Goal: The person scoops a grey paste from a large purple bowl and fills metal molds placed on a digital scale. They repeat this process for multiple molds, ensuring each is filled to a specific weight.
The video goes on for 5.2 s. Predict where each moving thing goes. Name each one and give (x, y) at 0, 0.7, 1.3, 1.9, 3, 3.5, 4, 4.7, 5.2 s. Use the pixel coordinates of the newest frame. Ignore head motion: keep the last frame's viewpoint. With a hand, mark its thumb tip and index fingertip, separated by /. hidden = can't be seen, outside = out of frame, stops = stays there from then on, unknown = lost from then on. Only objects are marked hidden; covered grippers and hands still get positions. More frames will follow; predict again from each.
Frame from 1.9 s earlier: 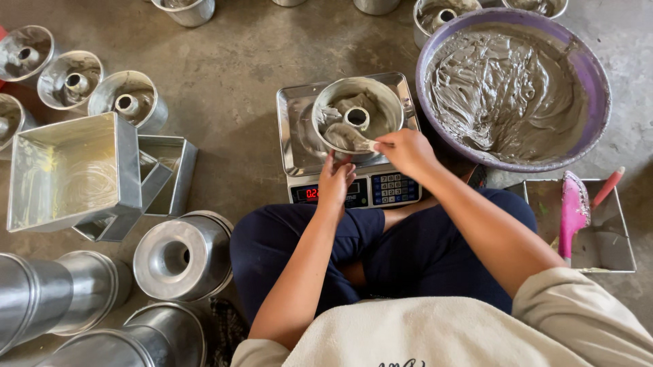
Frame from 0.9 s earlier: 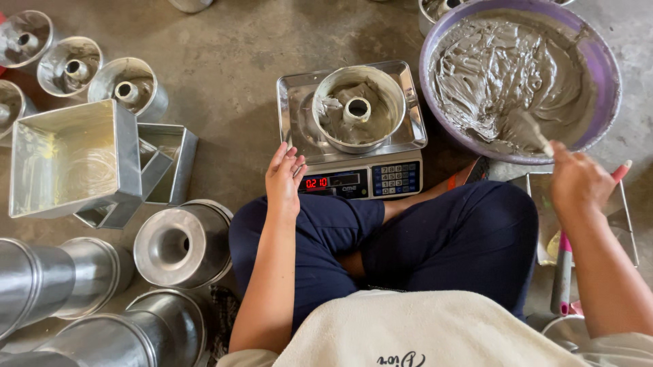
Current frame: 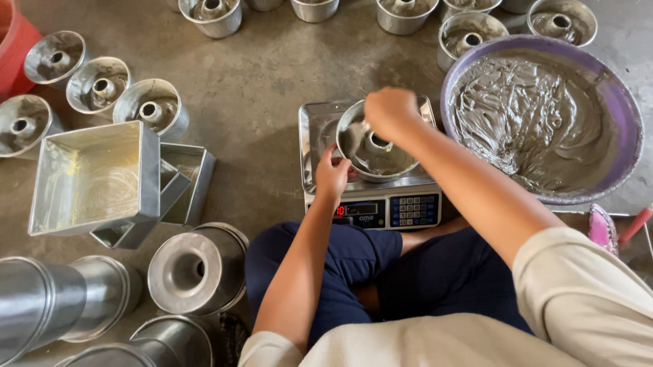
white plastic spoon: hidden (379, 102) (372, 106) (374, 109) (385, 118) (482, 87) (564, 173) (547, 176) (440, 110)
round metal tube mold: (380, 141) (374, 139) (368, 141) (362, 143) (362, 138) (358, 141) (358, 141) (358, 141) (352, 139)
left hand: (348, 163)/(338, 145) (355, 178)/(347, 172) (346, 174)/(344, 176) (337, 172)/(335, 176) (334, 163)/(332, 165) (351, 176)/(350, 178) (310, 183)/(312, 184) (315, 171)/(313, 171) (327, 160)/(321, 160)
right hand: (377, 117)/(379, 117) (388, 89)/(397, 80) (379, 97)/(395, 90) (391, 96)/(402, 97) (409, 123)/(404, 123) (518, 121)/(524, 112) (593, 200)/(580, 188) (579, 189)/(567, 178) (452, 140)/(445, 143)

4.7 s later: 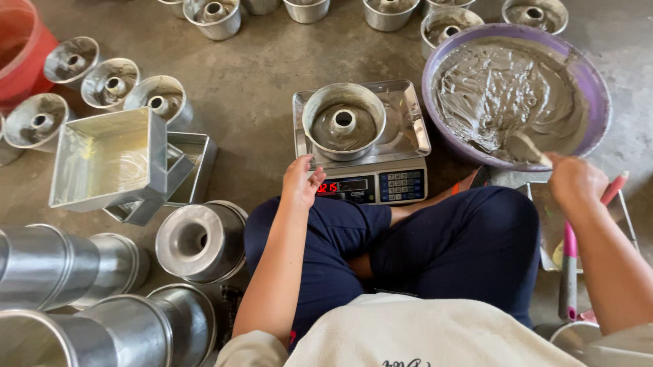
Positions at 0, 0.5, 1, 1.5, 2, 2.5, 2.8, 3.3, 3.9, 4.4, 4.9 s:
white plastic spoon: (529, 151) (422, 90) (359, 72) (342, 75) (283, 98) (212, 170) (236, 147) (392, 77) (508, 113) (512, 114) (470, 132)
round metal tube mold: (344, 120) (340, 121) (234, 88) (171, 105) (133, 95) stops
round metal tube mold: (200, 242) (200, 242) (200, 242) (200, 242) (200, 242) (202, 230) (178, 226) (334, 139) (381, 141) (370, 134) (370, 137)
round metal tube mold: (157, 104) (157, 104) (157, 104) (110, 115) (58, 134) (58, 134) (58, 134) (58, 134) hidden hidden hidden
left hand: (308, 155)/(306, 156) (319, 145)/(314, 146) (243, 115)/(238, 116) (192, 104)/(197, 105) (278, 142)/(272, 128) (237, 242)/(201, 215) (223, 225)/(166, 208) (274, 169)/(280, 147) (338, 153)/(350, 154) (329, 144)/(342, 147) (332, 149)/(341, 151)
right hand: (559, 161)/(548, 152) (435, 119)/(428, 122) (371, 102)/(364, 104) (356, 103)/(349, 106) (299, 127)/(294, 130) (236, 191)/(231, 195) (262, 176)/(255, 178) (394, 126)/(387, 122) (533, 136)/(528, 122) (547, 118)/(532, 117) (488, 140)/(489, 142)

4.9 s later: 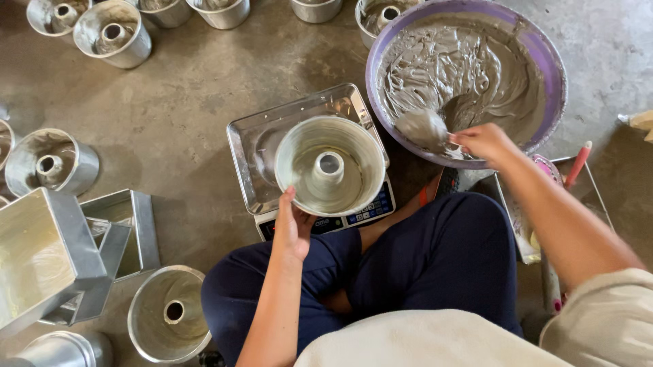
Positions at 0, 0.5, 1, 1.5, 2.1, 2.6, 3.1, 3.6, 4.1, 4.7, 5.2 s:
white plastic spoon: (434, 133) (406, 97) (395, 127) (465, 136) (440, 138) (390, 121) (382, 133) (490, 113) (481, 113) (431, 100) (370, 114)
round metal tube mold: (330, 165) (388, 156) (399, 173) (364, 163) (339, 165) (373, 170) (371, 176) (348, 170) (349, 165) (352, 168) (336, 170)
left hand: (290, 189)/(302, 185) (349, 173)/(351, 171) (362, 186)/(351, 174) (331, 198)/(337, 187) (309, 198)/(315, 192) (352, 198)/(348, 190) (352, 205)/(335, 193) (319, 204)/(326, 200) (324, 207)/(327, 197) (327, 203)/(330, 198) (336, 201)/(336, 194)
right hand: (453, 140)/(455, 140) (456, 92)/(456, 92) (435, 114)/(418, 114) (492, 139)/(491, 141) (460, 142)/(466, 143) (425, 117)/(438, 116) (409, 129)/(413, 124) (519, 125)/(512, 129) (514, 118)/(514, 123) (450, 116)/(446, 127) (405, 111)/(419, 113)

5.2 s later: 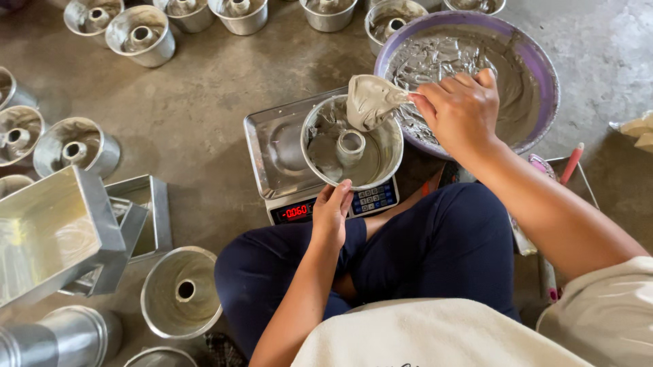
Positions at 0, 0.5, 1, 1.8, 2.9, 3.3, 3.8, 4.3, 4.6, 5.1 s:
white plastic spoon: (381, 100) (365, 87) (500, 142) (491, 141) (387, 97) (492, 137) (495, 136) (351, 144) (315, 132) (303, 147)
round metal tube mold: (351, 143) (325, 143) (324, 138) (324, 138) (324, 138) (324, 138) (324, 138) (330, 140) (330, 138) (336, 143)
left hand: (345, 185)/(345, 180) (323, 165)/(325, 170) (287, 203)/(283, 195) (275, 187)/(270, 178) (308, 183)/(292, 170) (286, 201)/(276, 187) (266, 196)/(261, 184) (305, 167)/(301, 157) (310, 163)/(300, 152) (302, 148)/(303, 141)
right hand: (413, 97)/(426, 100) (380, 107)/(371, 114) (537, 156)/(532, 154) (520, 151)/(511, 146) (422, 135)/(416, 128) (530, 161)/(518, 151) (529, 156)/(519, 152) (382, 132)/(372, 135) (328, 121)/(327, 124) (311, 137)/(312, 131)

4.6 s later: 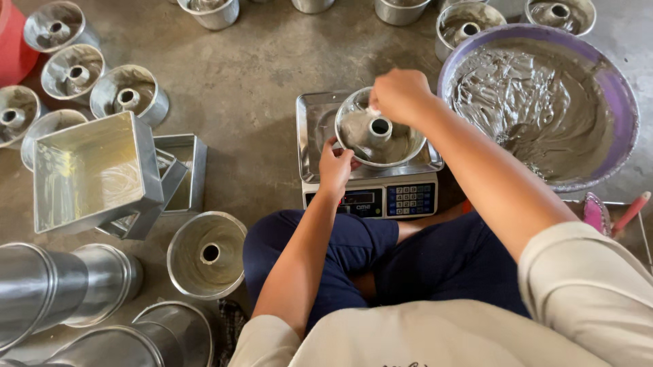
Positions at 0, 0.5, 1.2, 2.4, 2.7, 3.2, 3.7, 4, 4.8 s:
white plastic spoon: (362, 119) (347, 132) (355, 102) (380, 106) (365, 107) (391, 80) (329, 57) (285, 71) (235, 155)
round metal tube mold: (129, 97) (129, 97) (129, 97) (129, 97) (129, 97) (129, 97) (129, 97) (100, 87) (82, 101)
round metal tube mold: (380, 127) (383, 133) (369, 128) (362, 125) (361, 129) (339, 103) (199, 96) (154, 104) hidden
left hand: (349, 150)/(340, 137) (343, 133)/(344, 127) (330, 133)/(323, 126) (335, 157)/(336, 161) (323, 132)/(315, 129) (314, 133)/(311, 133) (215, 109)/(215, 114) (178, 104)/(178, 116) (232, 260)/(221, 265)
right hand: (378, 110)/(376, 113) (356, 123)/(359, 117) (360, 89)/(368, 80) (401, 99)/(401, 102) (384, 101)/(383, 102) (422, 103)/(421, 92) (358, 88)/(351, 87) (321, 96)/(313, 97) (265, 185)/(262, 183)

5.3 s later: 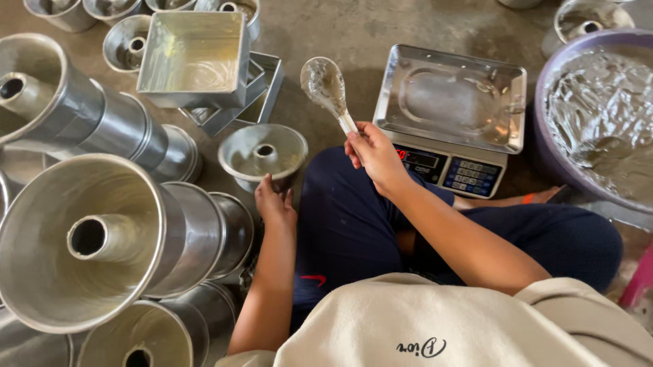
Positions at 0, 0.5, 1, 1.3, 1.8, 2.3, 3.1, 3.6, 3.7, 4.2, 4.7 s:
white plastic spoon: (331, 96) (509, 62) (648, 105) (626, 138) (589, 152) (581, 101) (573, 100) (598, 171) (600, 169) (564, 145) (582, 88)
round metal tube mold: (264, 155) (407, 112) (505, 128) (489, 119) (489, 107) (497, 116) (564, 133) (519, 115) (504, 117) (486, 109) (535, 113)
left hand: (266, 177)/(267, 179) (351, 143)/(358, 142) (426, 121)/(447, 119) (419, 119)/(432, 121) (423, 117)/(432, 121) (439, 130)/(437, 131) (511, 140)/(482, 123) (459, 137)/(461, 135) (447, 134)/(449, 136) (432, 132)/(433, 133) (491, 144)/(480, 133)
right hand: (351, 134)/(345, 132) (497, 113)/(487, 108) (624, 149)/(628, 138) outside/(642, 148) (624, 165)/(619, 164) (585, 124)/(581, 124) (624, 108)/(603, 100) (625, 177)/(623, 179) (638, 178)/(630, 184) (581, 159)/(575, 164) (622, 97)/(632, 99)

